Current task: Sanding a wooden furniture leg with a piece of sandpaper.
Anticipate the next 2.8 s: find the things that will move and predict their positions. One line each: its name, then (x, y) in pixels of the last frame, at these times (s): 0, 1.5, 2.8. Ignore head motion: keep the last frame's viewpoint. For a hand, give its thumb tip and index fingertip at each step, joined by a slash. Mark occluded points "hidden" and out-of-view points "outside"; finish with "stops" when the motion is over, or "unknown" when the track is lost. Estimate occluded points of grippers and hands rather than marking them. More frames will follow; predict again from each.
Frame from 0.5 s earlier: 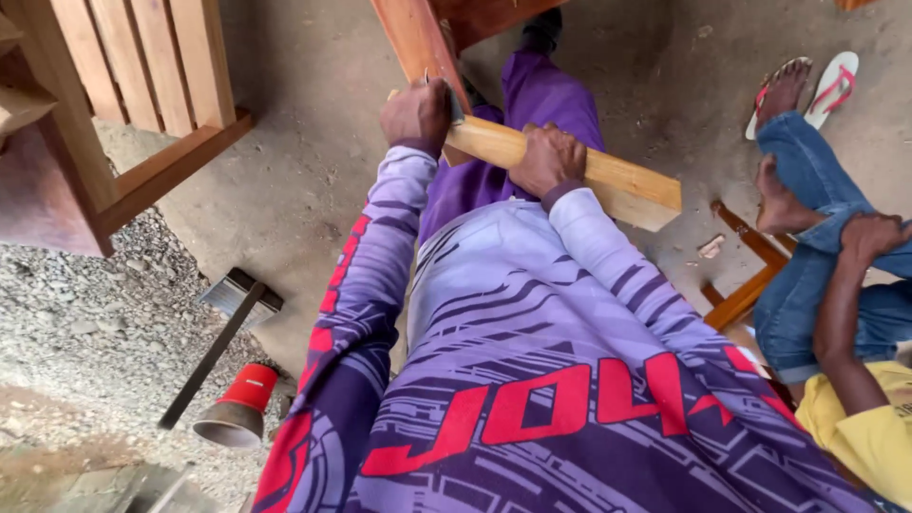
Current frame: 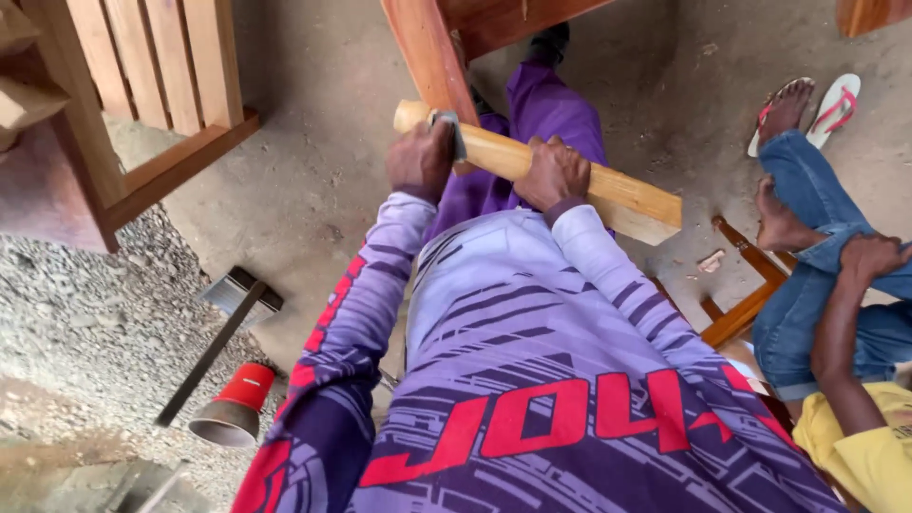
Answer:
grey piece of sandpaper: (450, 133) (436, 139) (473, 102)
left hand: (444, 131)/(442, 128) (439, 135)/(433, 129) (466, 100)/(461, 100)
right hand: (519, 173)/(534, 153) (522, 184)/(531, 160) (539, 182)/(545, 152)

